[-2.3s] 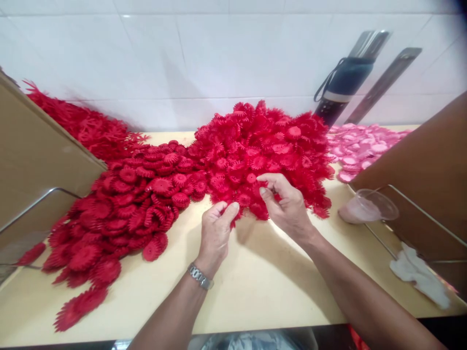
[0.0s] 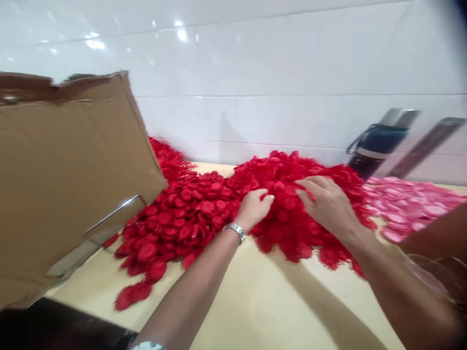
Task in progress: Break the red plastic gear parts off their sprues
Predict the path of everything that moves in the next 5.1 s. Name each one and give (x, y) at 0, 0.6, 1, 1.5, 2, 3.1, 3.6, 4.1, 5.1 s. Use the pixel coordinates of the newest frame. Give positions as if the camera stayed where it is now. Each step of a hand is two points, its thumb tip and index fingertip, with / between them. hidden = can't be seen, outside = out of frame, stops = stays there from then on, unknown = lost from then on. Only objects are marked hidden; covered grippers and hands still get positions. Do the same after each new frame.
thick stack of red gear-shaped pieces: hidden hidden hidden hidden (187, 221) (449, 263) (427, 270) (426, 269) (431, 258)
left hand: (273, 198)/(270, 203) (231, 270)/(240, 274) (219, 260)/(227, 261) (180, 256)/(186, 256) (186, 263)/(192, 257) (299, 269)/(294, 274) (295, 277)/(291, 280) (295, 279)/(293, 283) (293, 280)/(296, 283)
right hand: (298, 190)/(293, 184) (208, 213)/(208, 207) (249, 191)/(242, 185) (207, 224)/(208, 228) (192, 221)/(194, 227) (466, 262)/(462, 272) (432, 270)/(432, 279) (436, 267)/(432, 279) (438, 258)/(436, 269)

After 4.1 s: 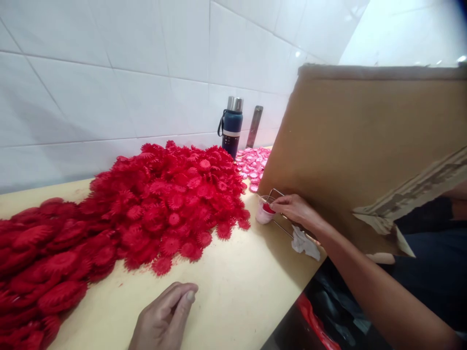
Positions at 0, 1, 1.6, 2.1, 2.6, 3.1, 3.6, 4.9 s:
left hand: (195, 294)/(198, 294) (193, 298)/(199, 295) (192, 298)/(196, 296) (193, 299)/(198, 295) (196, 299)/(200, 296) (194, 300)/(198, 294) (192, 300)/(196, 292) (102, 249)/(129, 274)
right hand: (271, 205)/(272, 212) (270, 199)/(271, 206) (274, 205)/(269, 206) (274, 205)/(269, 208) (272, 199)/(269, 200) (275, 199)/(271, 199) (274, 198)/(272, 197) (159, 256)/(144, 254)

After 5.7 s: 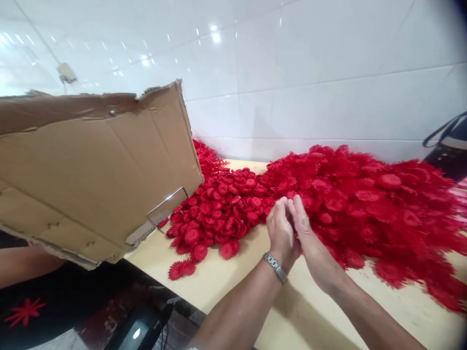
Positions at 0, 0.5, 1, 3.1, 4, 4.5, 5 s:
left hand: (280, 199)/(290, 199) (269, 196)/(279, 183) (282, 200)/(284, 186) (284, 209)/(300, 197) (275, 213)/(286, 196) (272, 210)/(286, 192) (274, 207)/(290, 189)
right hand: (299, 219)/(295, 197) (281, 205)/(273, 190) (305, 210)/(293, 190) (307, 217)/(295, 188) (300, 216)/(283, 195) (292, 214)/(283, 192) (295, 211)/(286, 187)

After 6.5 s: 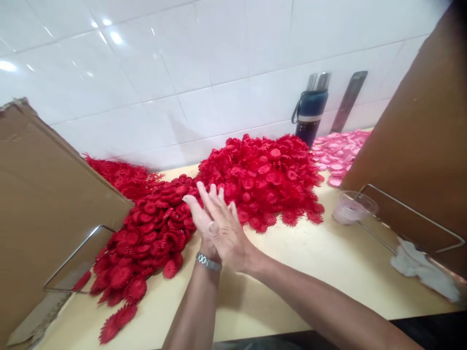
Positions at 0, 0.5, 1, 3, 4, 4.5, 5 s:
thick stack of red gear-shaped pieces: hidden hidden (228, 217) hidden hidden (235, 226) (232, 236)
left hand: (190, 197)/(213, 178) (190, 199)/(213, 180) (215, 206)/(226, 203) (209, 215)/(224, 200) (203, 211)/(231, 192) (227, 217)/(232, 211) (241, 234)/(238, 226)

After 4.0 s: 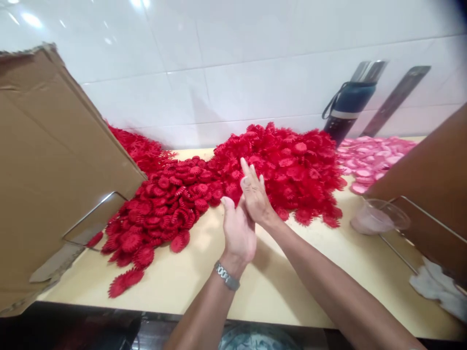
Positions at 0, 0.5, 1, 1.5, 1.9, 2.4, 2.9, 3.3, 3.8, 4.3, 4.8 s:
thick stack of red gear-shaped pieces: hidden (249, 214) (245, 223) (254, 229) (257, 218) (249, 213) (254, 212) stops
left hand: (222, 192)/(252, 178) (242, 204)/(249, 199) (255, 222)/(252, 214) (262, 219)/(261, 224) (256, 198)/(257, 221) (259, 210)/(258, 208) (250, 198)/(258, 202) (257, 206)/(261, 209) (245, 202)/(255, 200) (253, 206)/(258, 210) (255, 209)/(260, 208)
right hand: (239, 183)/(237, 164) (260, 169)/(241, 167) (271, 186)/(264, 186) (271, 195)/(263, 197) (257, 218)/(259, 219) (272, 178)/(266, 180) (249, 216)/(249, 210) (258, 203)/(255, 208) (271, 190)/(268, 189) (253, 211)/(255, 212) (273, 196)/(267, 199)

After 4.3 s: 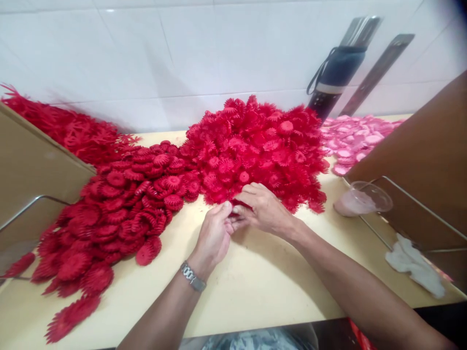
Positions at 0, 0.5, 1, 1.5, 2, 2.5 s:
right hand: (234, 206)/(236, 207) (257, 187)/(250, 191) (234, 209)/(233, 204) (247, 194)/(238, 196) (239, 199)/(238, 191) (241, 198)/(237, 202)

